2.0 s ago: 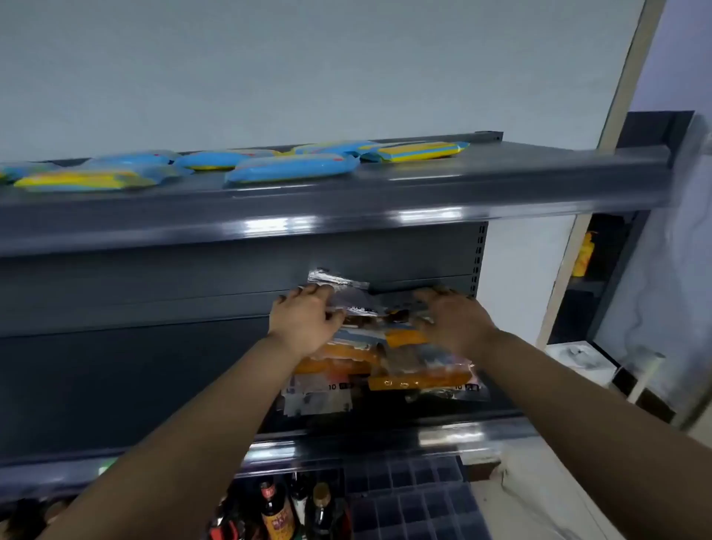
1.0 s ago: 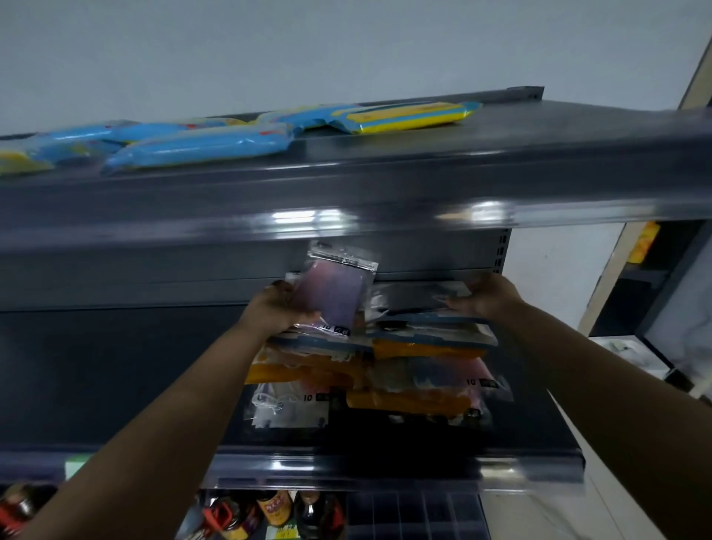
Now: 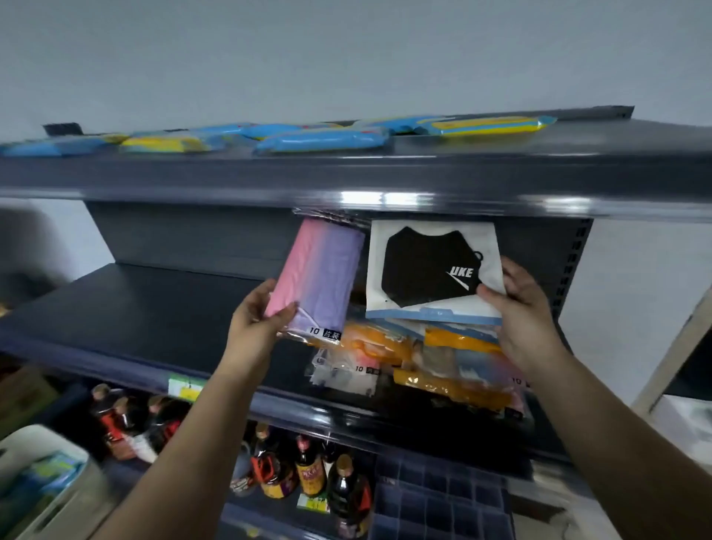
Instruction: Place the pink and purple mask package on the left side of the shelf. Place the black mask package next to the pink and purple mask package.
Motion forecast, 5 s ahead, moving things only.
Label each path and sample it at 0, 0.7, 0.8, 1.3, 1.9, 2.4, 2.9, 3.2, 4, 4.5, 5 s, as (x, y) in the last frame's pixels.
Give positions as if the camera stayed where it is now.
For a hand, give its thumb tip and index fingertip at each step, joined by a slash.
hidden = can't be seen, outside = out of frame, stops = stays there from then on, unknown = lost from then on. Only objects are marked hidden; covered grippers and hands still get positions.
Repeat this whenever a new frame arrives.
pink and purple mask package: (318, 277) (60, 346) (15, 362) outside outside (58, 291) (76, 299) (89, 292) (100, 285) stops
black mask package: (433, 271) (202, 319) (165, 328) (72, 336) (107, 298) (135, 294) (131, 303) (146, 303) (156, 296) stops
left hand: (301, 307)/(286, 282) (16, 403)/outside outside outside outside (10, 305)/(15, 299) (42, 311)/(52, 293) (64, 311)/(79, 297) (85, 283)/(101, 262) (148, 300)/(170, 269) (222, 337)/(247, 297)
right hand: (476, 290)/(487, 261) (236, 339)/(257, 300) (197, 347)/(219, 307) (95, 353)/(123, 316) (116, 307)/(143, 284) (129, 301)/(159, 286) (98, 307)/(125, 287) (99, 314)/(126, 300) (110, 288)/(135, 268) (155, 318)/(186, 295) (233, 367)/(268, 326)

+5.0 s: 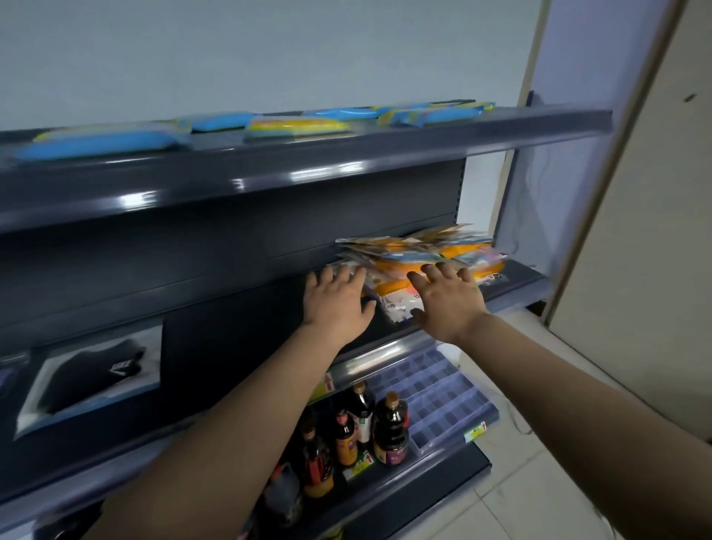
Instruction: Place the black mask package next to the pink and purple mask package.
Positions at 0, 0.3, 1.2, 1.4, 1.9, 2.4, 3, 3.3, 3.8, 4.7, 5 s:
orange and white mask package: hidden hidden (397, 245) (397, 245) (390, 246) (388, 240) (392, 229) (368, 246) (301, 349) (155, 390) (181, 347)
orange and white mask package: hidden hidden (420, 242) (420, 242) (425, 241) (431, 235) (441, 211) (436, 212) (341, 250) (223, 350) (237, 329)
left hand: (375, 296)/(362, 262) (403, 271)/(390, 242) (415, 229)/(396, 214) (416, 231)/(396, 219) (402, 236)/(376, 235) (388, 243)/(362, 237) (381, 238)/(371, 231) (357, 266)/(342, 260) (289, 381)/(263, 385) (167, 424)/(148, 422) (186, 368)/(178, 361)
right hand: (406, 306)/(408, 268) (429, 283)/(430, 253) (448, 231)/(441, 215) (451, 223)/(442, 211) (452, 224)/(451, 229) (455, 229)/(458, 221) (473, 211)/(467, 185) (477, 207)/(449, 182) (377, 250)/(357, 209) (279, 335)/(273, 318) (276, 314)/(276, 304)

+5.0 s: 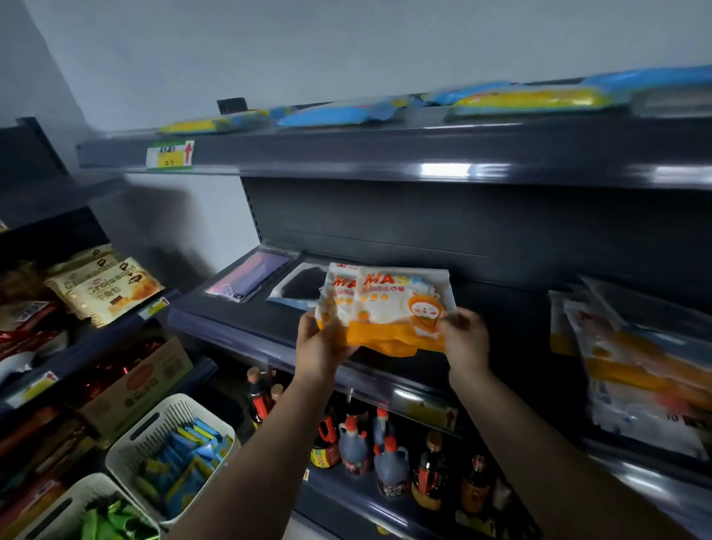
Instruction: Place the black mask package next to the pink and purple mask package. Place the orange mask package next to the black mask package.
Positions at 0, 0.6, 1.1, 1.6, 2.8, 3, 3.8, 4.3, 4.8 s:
orange and white mask package: (343, 301) (369, 299) (367, 280) (366, 275) (389, 287) (389, 287) hidden hidden hidden
orange and white mask package: (400, 310) (410, 315) (412, 299) stops
black mask package: hidden hidden hidden hidden (684, 323) (684, 323) (685, 327) (696, 323) outside
left hand: (337, 318)/(333, 311) (365, 310)/(357, 299) (379, 325)/(369, 279) (381, 329)/(374, 279) (676, 360)/(649, 311) (695, 338)/(661, 290) (664, 320)/(612, 287) (667, 321)/(618, 280) (683, 328)/(637, 302)
right hand: (439, 317)/(448, 307) (413, 314)/(433, 293) (400, 326)/(410, 290) (403, 332)/(414, 297) outside outside outside outside outside

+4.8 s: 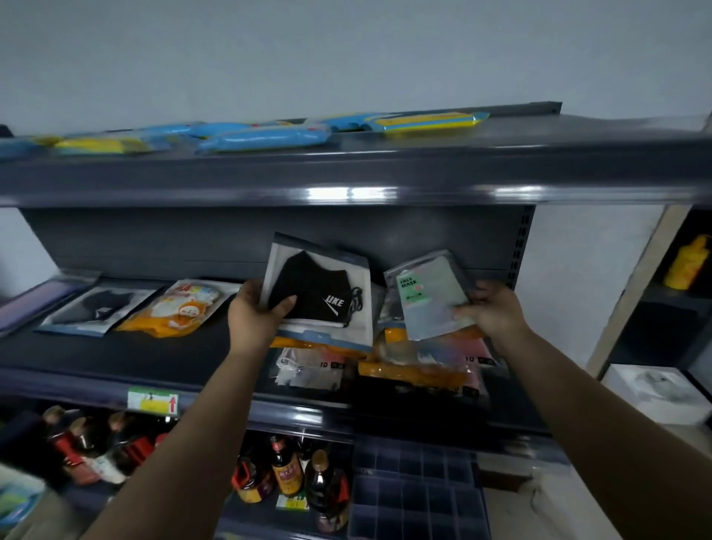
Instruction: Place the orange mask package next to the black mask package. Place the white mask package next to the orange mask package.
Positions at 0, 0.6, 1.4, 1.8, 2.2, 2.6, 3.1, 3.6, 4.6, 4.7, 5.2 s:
black mask package: (319, 293) (180, 314) outside outside (29, 316) (82, 304) (105, 307) stops
white mask package with green label: (429, 295) (288, 275) (39, 330) (58, 298) (99, 276) (117, 266) (126, 272) (172, 281) (236, 319) (239, 316) (235, 322)
left hand: (294, 297)/(275, 283) (127, 343)/(106, 320) outside outside outside (31, 301)/(30, 295) (55, 315)/(65, 296) (132, 300)/(144, 294) (204, 355)/(217, 347) (207, 349)/(220, 343) (255, 293)/(268, 278)
right hand: (449, 315)/(474, 287) (313, 299)/(335, 261) (66, 352)/(106, 313) (76, 315)/(110, 286) (109, 294)/(140, 272) (121, 283)/(152, 264) (122, 289)/(152, 273) (165, 302)/(202, 286) (228, 355)/(244, 341) (231, 351)/(245, 337) (269, 296)/(290, 284)

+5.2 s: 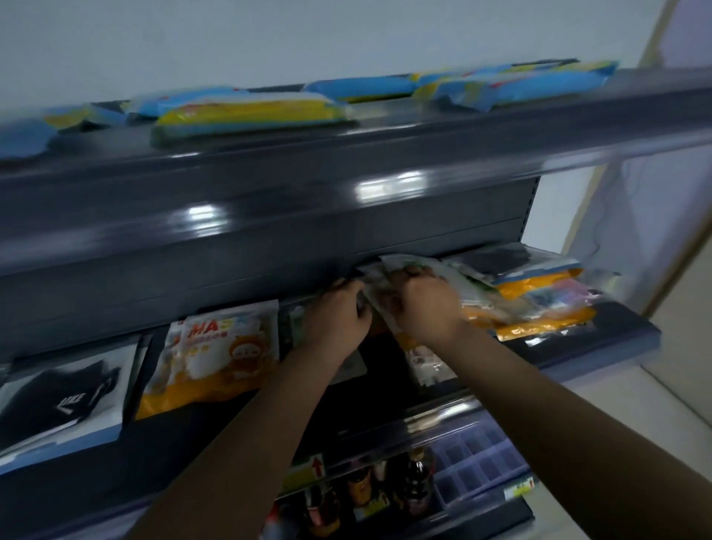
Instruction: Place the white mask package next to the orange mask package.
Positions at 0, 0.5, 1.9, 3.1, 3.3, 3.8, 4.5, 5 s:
white mask package with green label: (445, 276) (445, 276) (428, 274) outside outside outside outside outside
black mask package: (506, 263) (506, 263) (464, 252) (130, 426) (104, 430) (85, 392) (90, 374) (74, 376)
left hand: (368, 298)/(364, 278) (444, 279)/(420, 265) (433, 290)/(415, 287) outside outside outside outside outside
right hand: (387, 296)/(392, 278) (499, 261)/(494, 247) (537, 263)/(529, 243) outside/(174, 415) outside/(142, 415) (64, 450)/(95, 370) (54, 388)/(100, 347) (7, 437)/(28, 383)

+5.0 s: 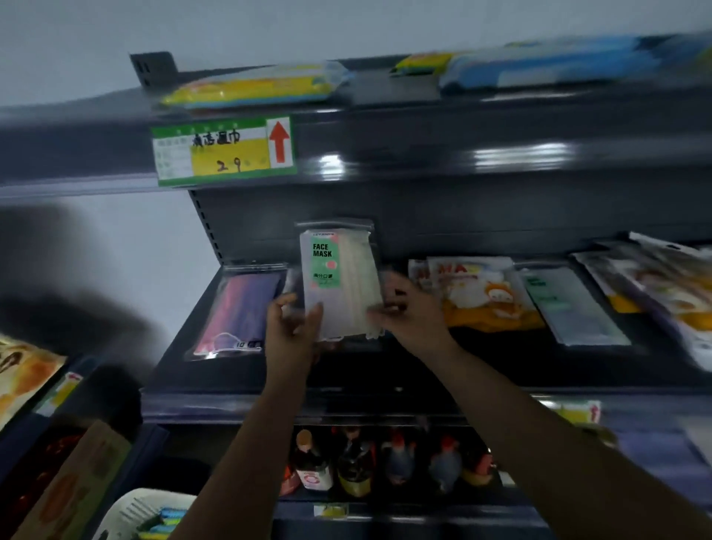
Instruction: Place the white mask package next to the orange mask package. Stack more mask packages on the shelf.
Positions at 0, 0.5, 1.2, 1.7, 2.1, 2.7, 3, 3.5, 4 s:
white mask package with green label: (339, 282) (512, 273) (612, 308) (574, 306) (595, 297) stops
orange and white mask package: (679, 267) (679, 267) (679, 267) (679, 267) (679, 267) (679, 267) (676, 280) (670, 277) (668, 281)
left hand: (320, 306)/(300, 299) (497, 322)/(486, 278) (614, 350)/(590, 341) (578, 335)/(557, 326) (665, 292)/(641, 265) outside outside/(706, 263) outside/(694, 262) outside/(707, 262)
right hand: (368, 312)/(375, 277) (544, 319)/(548, 285) (652, 368)/(620, 324) (595, 353)/(590, 322) (690, 320)/(675, 285) outside outside outside outside

